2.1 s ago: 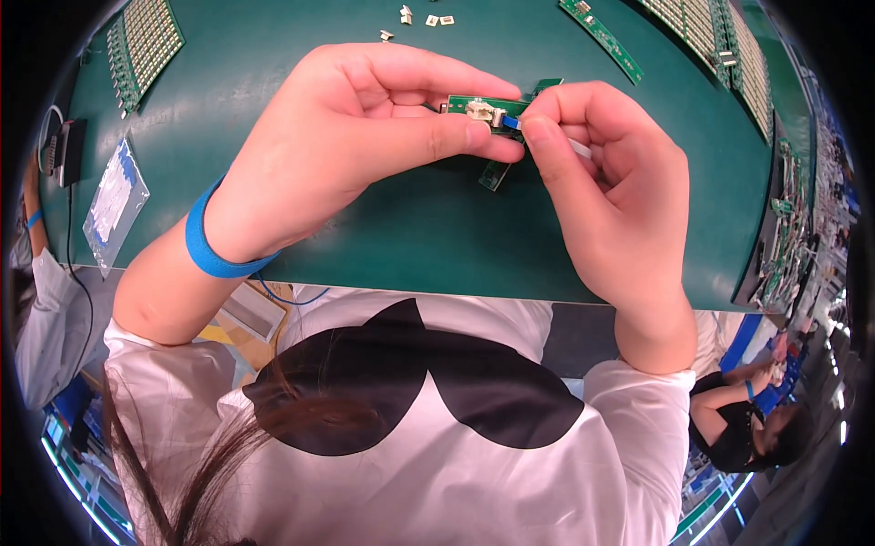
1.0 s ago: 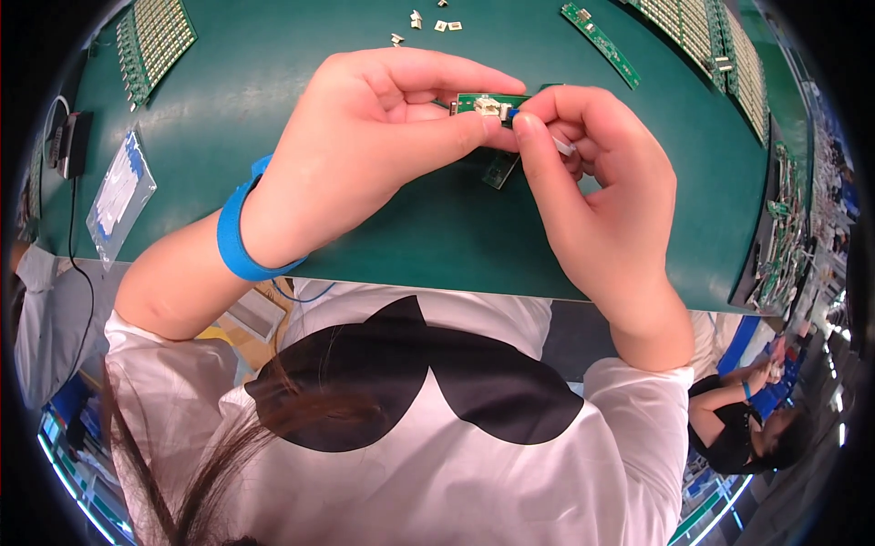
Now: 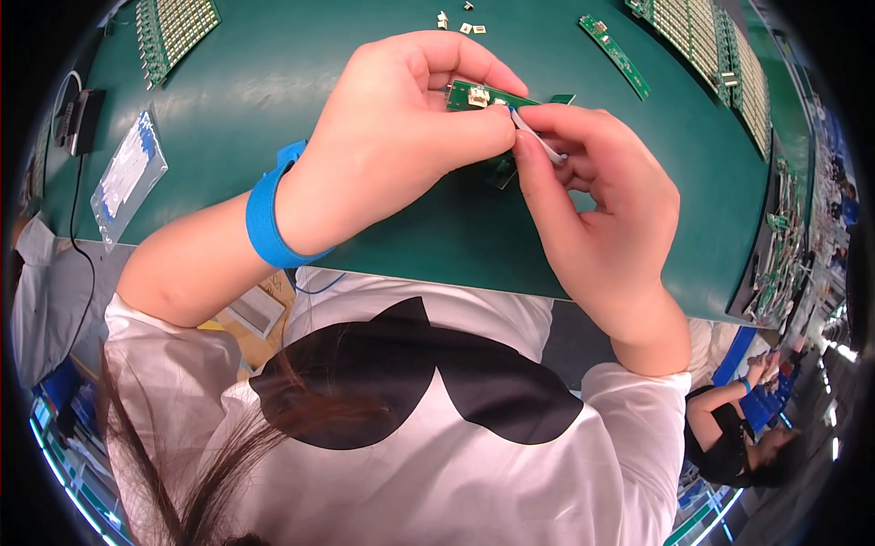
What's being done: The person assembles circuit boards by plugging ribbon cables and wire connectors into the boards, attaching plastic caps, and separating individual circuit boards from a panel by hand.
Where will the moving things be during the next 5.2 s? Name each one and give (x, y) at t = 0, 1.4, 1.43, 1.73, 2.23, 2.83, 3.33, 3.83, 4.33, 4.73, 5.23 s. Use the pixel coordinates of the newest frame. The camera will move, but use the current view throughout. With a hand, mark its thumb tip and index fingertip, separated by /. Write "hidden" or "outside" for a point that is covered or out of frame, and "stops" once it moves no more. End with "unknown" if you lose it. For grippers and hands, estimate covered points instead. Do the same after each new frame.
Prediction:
narrow green circuit board with white sockets: (492, 100) (498, 76) (500, 79) (496, 65) (498, 101) (512, 131) (516, 131) (515, 134) (513, 141) (502, 145) (483, 124)
small green circuit board with ribbon cable and wire: (505, 169) (515, 200) (518, 208) (509, 182) (571, 173) (636, 118) (641, 123) (641, 126) (639, 122) (625, 102) hidden
left hand: (499, 117)/(514, 92) (467, 99)/(520, 31) (466, 100)/(519, 32) (472, 99)/(525, 31) (484, 131)/(532, 49) (483, 195)/(543, 99) (473, 178)/(547, 100) (487, 186)/(550, 101) (480, 177)/(542, 108) (468, 172)/(528, 109) (473, 104)/(494, 45)
right hand: (533, 144)/(535, 112) (570, 63)/(532, 51) (552, 51)/(530, 38) (625, 38)/outside (629, 136)/(617, 132) (554, 150)/(575, 119) (558, 159)/(578, 122) (559, 157)/(583, 127) (550, 165)/(572, 137) (547, 157)/(551, 132) (550, 118)/(553, 100)

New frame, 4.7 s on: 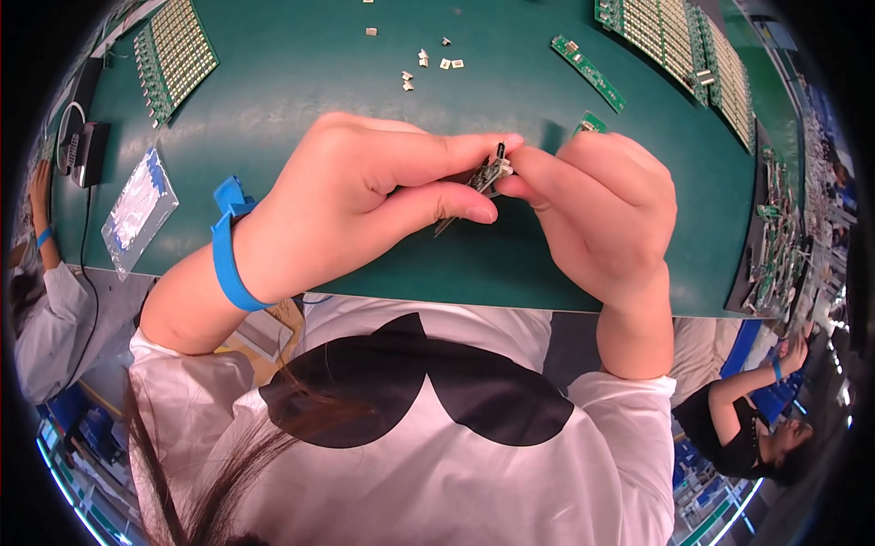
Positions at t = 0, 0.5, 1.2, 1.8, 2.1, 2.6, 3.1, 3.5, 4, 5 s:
narrow green circuit board with white sockets: (481, 179) (464, 160) hidden hidden hidden hidden hidden hidden hidden hidden
green circuit board panel with wires: hidden outside outside outside outside hidden (560, 34) (511, 275) (506, 324) (479, 450)
left hand: (453, 205)/(502, 144) (454, 142)/(470, 82) (541, 121)/(542, 135) (578, 238)/(510, 226) (593, 176)/(584, 178) (610, 190)/(559, 199) outside/(585, 44) (471, 41)/(620, 146) (185, 162)/(450, 172) (494, 396)/(544, 308)
right hand: (522, 186)/(522, 165) (522, 151)/(527, 131) (781, 250)/(774, 246) outside outside unknown

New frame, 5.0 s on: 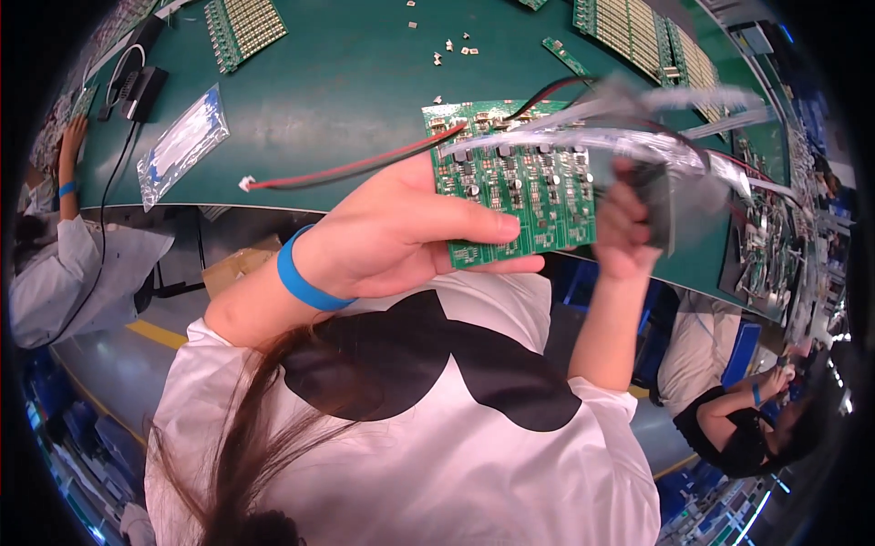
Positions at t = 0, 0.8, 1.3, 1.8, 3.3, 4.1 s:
green circuit board panel with wires: (513, 180) (516, 169) (528, 199) (528, 207) (541, 207) (547, 221)
wide green circuit board section with wires: (651, 202) (685, 146) stops
left hand: (515, 219)/(546, 168) (519, 204)/(539, 147) (544, 246)/(569, 218) (537, 247)/(552, 243) (544, 260)/(559, 230) (561, 272)/(553, 284)
right hand: (662, 187)/(626, 161) (705, 146)/(701, 151) (534, 222)/(522, 193) (535, 237)/(481, 223) (573, 202)/(500, 234) (593, 232)/(500, 258)

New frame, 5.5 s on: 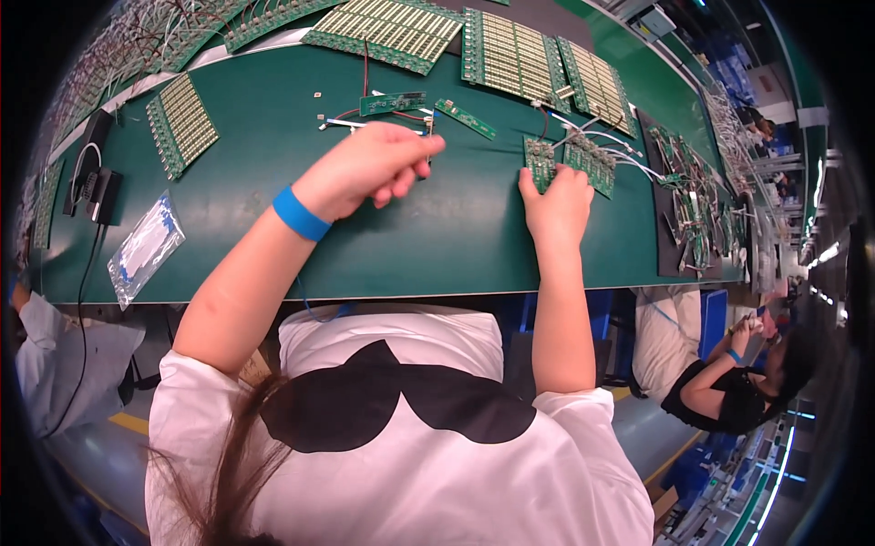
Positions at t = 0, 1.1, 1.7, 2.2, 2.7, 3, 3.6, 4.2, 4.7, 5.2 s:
narrow green circuit board section with wires: (539, 162) (429, 292) (421, 308) (426, 332) (433, 339) (431, 324) (417, 345) (420, 358) (409, 315) (404, 315)
left hand: (442, 143)/(421, 172) (454, 338)/(456, 337) (443, 355)/(443, 371) (445, 382)/(445, 392) (451, 388)/(449, 401) (449, 376)/(446, 383) (431, 371)/(438, 374) (434, 382)/(443, 387) (430, 336)/(434, 335) (426, 338)/(438, 335)
right hand: (525, 175)/(566, 169) (450, 263)/(431, 318) (447, 270)/(419, 331) (456, 299)/(419, 354) (474, 316)/(415, 347) (461, 293)/(424, 343) (445, 324)/(398, 335) (449, 328)/(400, 353) (444, 297)/(431, 348) (449, 294)/(453, 357)

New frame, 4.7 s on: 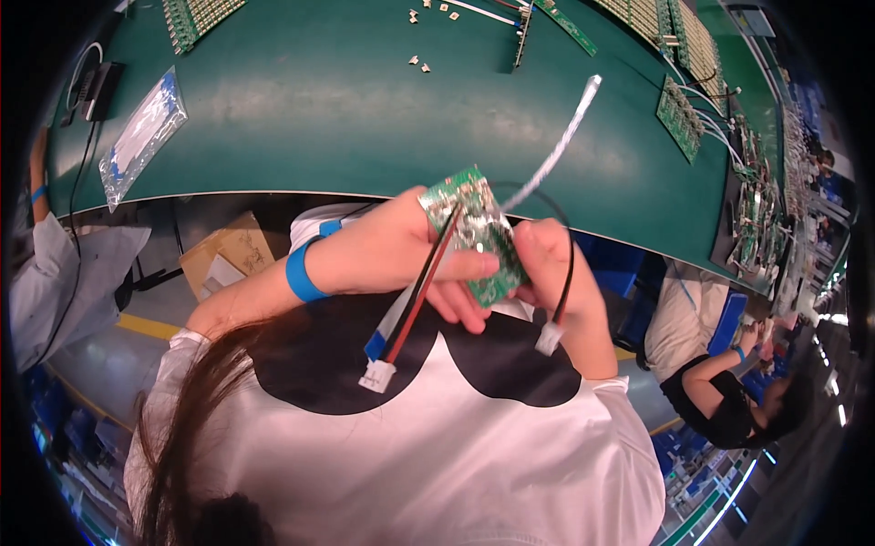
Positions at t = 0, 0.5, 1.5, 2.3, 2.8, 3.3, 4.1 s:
wide green circuit board section with wires: (680, 119) (680, 119) (684, 118) (650, 181) (600, 194) (604, 136) (573, 241)
narrow green circuit board section with wires: (474, 236) (467, 238) (581, 63) stops
left hand: (495, 268)/(494, 265) (492, 271)/(503, 268) (611, 64)/(589, 86) (655, 182)/(641, 174) (613, 227)/(626, 175) (592, 176)/(593, 166) (569, 287)/(566, 276)
right hand: (519, 221)/(487, 280) (524, 219)/(511, 297) (674, 125)/(711, 162) (662, 176)/(664, 154) (644, 162)/(602, 156) (700, 129)/(705, 149) (554, 212)/(540, 236)

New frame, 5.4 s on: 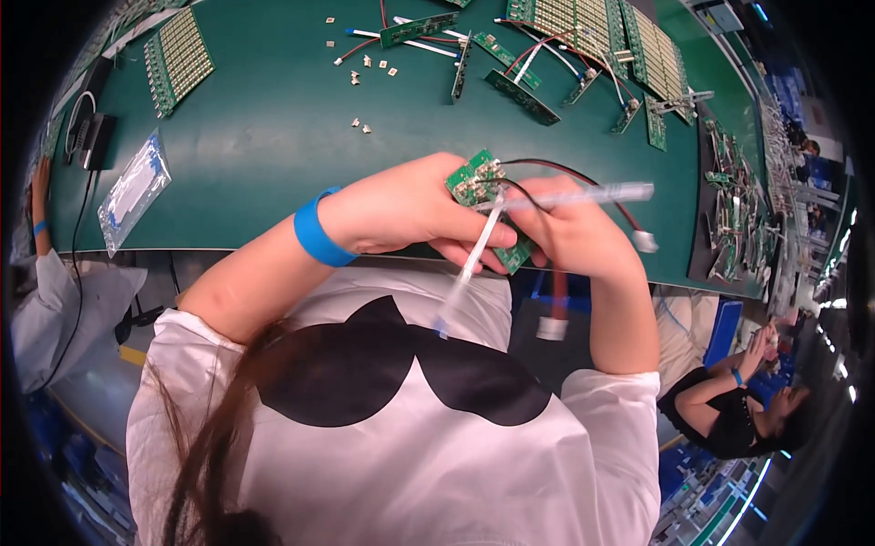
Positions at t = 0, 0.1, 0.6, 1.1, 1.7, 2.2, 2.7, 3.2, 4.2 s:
wide green circuit board section with wires: (489, 212) (499, 226) (486, 269) (476, 342) (511, 86) (508, 77) stops
narrow green circuit board section with wires: (655, 123) (655, 123) (655, 123) (655, 123) (658, 124) (696, 167) (551, 273) (474, 335) (403, 126)
left hand: (512, 235)/(517, 229) (502, 254)/(501, 245) (491, 307)/(491, 308) (481, 363)/(494, 353) (539, 68)/(536, 104) (567, 171)/(551, 188) (497, 248)/(505, 233) (449, 336)/(452, 334) (438, 112)/(424, 155)
right hand: (512, 191)/(509, 213) (499, 194)/(515, 241) (493, 227)/(494, 292) (478, 268)/(474, 320) (665, 116)/(678, 144) (669, 164)/(676, 173) (518, 234)/(490, 259) (446, 283)/(444, 346) (678, 149)/(666, 181)

